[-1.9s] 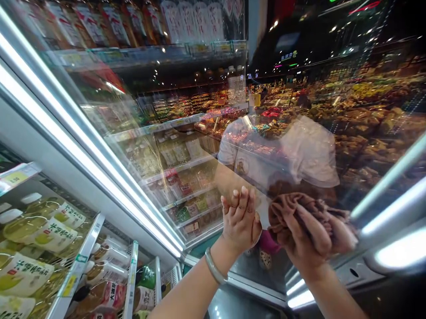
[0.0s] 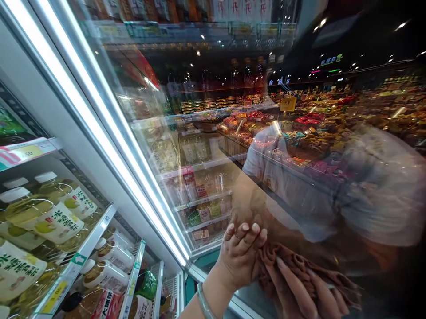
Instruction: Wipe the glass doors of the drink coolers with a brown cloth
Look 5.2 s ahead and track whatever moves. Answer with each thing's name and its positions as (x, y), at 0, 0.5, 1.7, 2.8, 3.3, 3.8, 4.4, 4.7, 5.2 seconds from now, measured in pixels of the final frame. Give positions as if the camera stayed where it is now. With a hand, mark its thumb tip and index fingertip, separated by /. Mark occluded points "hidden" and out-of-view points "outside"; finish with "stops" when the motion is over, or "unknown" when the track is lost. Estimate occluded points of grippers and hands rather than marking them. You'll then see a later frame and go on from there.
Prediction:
brown cloth: (303, 276) (265, 261) (227, 234) hidden hidden (203, 183) (201, 191) (187, 197) (210, 209)
left hand: (255, 254)/(262, 233) (222, 238)/(222, 224) (203, 227)/(200, 216) (174, 182)/(162, 161) (184, 191)/(171, 176) unknown
right hand: (269, 266)/(264, 265) (245, 258)/(238, 255) (208, 232)/(205, 232) unknown

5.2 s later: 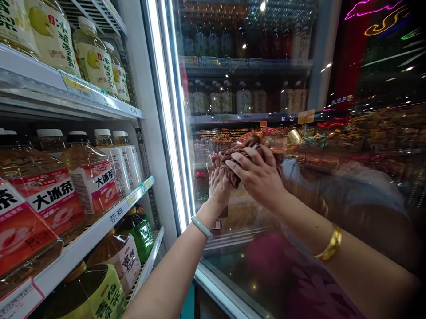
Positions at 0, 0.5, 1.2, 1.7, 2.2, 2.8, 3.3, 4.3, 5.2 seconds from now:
brown cloth: (250, 159) (318, 162) outside outside outside outside outside (411, 251) (342, 265)
left hand: (226, 174)/(227, 158) (273, 184)/(276, 162) (401, 233)/(406, 188) outside outside outside outside outside (363, 279)/(356, 262)
right hand: (237, 173)/(229, 164) (289, 184)/(280, 165) (392, 235)/(411, 212) outside outside (410, 284)/outside unknown

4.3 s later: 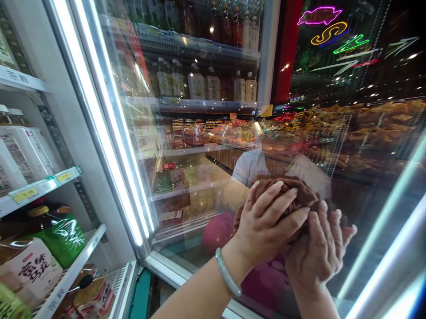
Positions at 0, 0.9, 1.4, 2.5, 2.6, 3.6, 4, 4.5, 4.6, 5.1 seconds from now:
brown cloth: (280, 208) (246, 228) (219, 216) (198, 202) (207, 212) (192, 200) (171, 181) (177, 192) (169, 181) (161, 184)
left hand: (294, 223)/(301, 210) (258, 236)/(255, 224) (230, 218)/(229, 210) (210, 207)/(205, 198) (215, 217)/(213, 209) (201, 201)/(195, 192) (183, 182)/(173, 173) (185, 192)/(180, 184) (179, 184)/(171, 175) (171, 186)/(163, 178)
right hand: (303, 231)/(308, 212) (288, 224)/(292, 211) (245, 217)/(239, 203) (240, 216)/(234, 204) (229, 206)/(222, 194) (217, 204)/(209, 191) (200, 201)/(192, 190) (199, 200)/(190, 188) (199, 201)/(190, 190) (186, 205)/(177, 192)

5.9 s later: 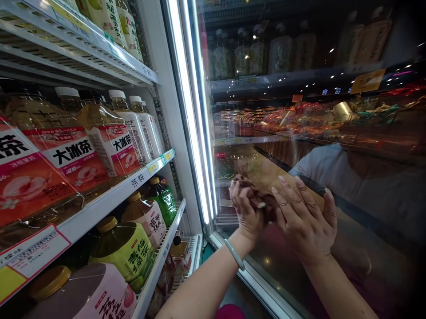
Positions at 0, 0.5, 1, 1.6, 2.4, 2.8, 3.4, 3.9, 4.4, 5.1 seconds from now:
brown cloth: (253, 199) (242, 204) (247, 206) (274, 238) (351, 280) (384, 301) outside outside hidden outside
left hand: (257, 194)/(247, 184) (246, 202)/(235, 191) (250, 208)/(242, 196) (283, 244)/(272, 228) unknown
right hand: (279, 203)/(274, 187) (279, 205)/(273, 190) (281, 240)/(273, 222) (308, 253)/(302, 231) outside/(341, 293) (365, 306)/(357, 283) outside outside unknown

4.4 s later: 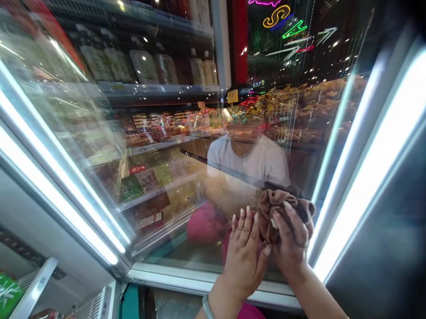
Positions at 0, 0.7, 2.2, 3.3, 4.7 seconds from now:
brown cloth: (283, 213) (269, 212) (224, 159) (218, 107) (256, 50)
left hand: (265, 251)/(257, 220) (263, 242)/(254, 211) (231, 189)/(215, 152) (194, 112)/(179, 68) (204, 74)/(198, 27)
right hand: (270, 227)/(274, 218) (265, 224)/(258, 213) (224, 179)/(209, 158) (216, 116)/(202, 95) (239, 62)/(227, 11)

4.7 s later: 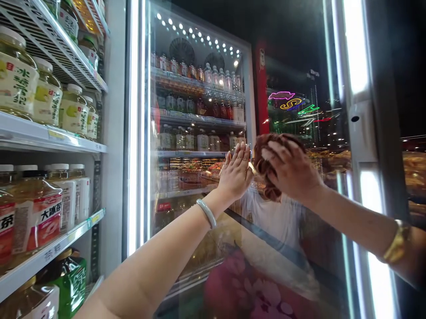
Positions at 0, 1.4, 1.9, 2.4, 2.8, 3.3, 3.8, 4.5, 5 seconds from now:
brown cloth: (276, 161) (265, 200) (242, 200) (216, 204) (204, 191) (203, 211) (175, 201) (194, 174) (226, 155)
left hand: (249, 165)/(248, 146) (225, 210)/(226, 189) (205, 215)/(206, 195) (193, 214)/(194, 195) (184, 215)/(185, 198) (183, 234)/(182, 214) (173, 220)/(170, 205) (188, 177)/(183, 161) (213, 159)/(210, 141)
right hand: (267, 163)/(262, 147) (253, 204)/(245, 189) (231, 202)/(224, 190) (208, 207)/(201, 198) (195, 197)/(189, 189) (193, 217)/(187, 208) (169, 206)/(165, 201) (184, 174)/(180, 166) (213, 158)/(210, 146)

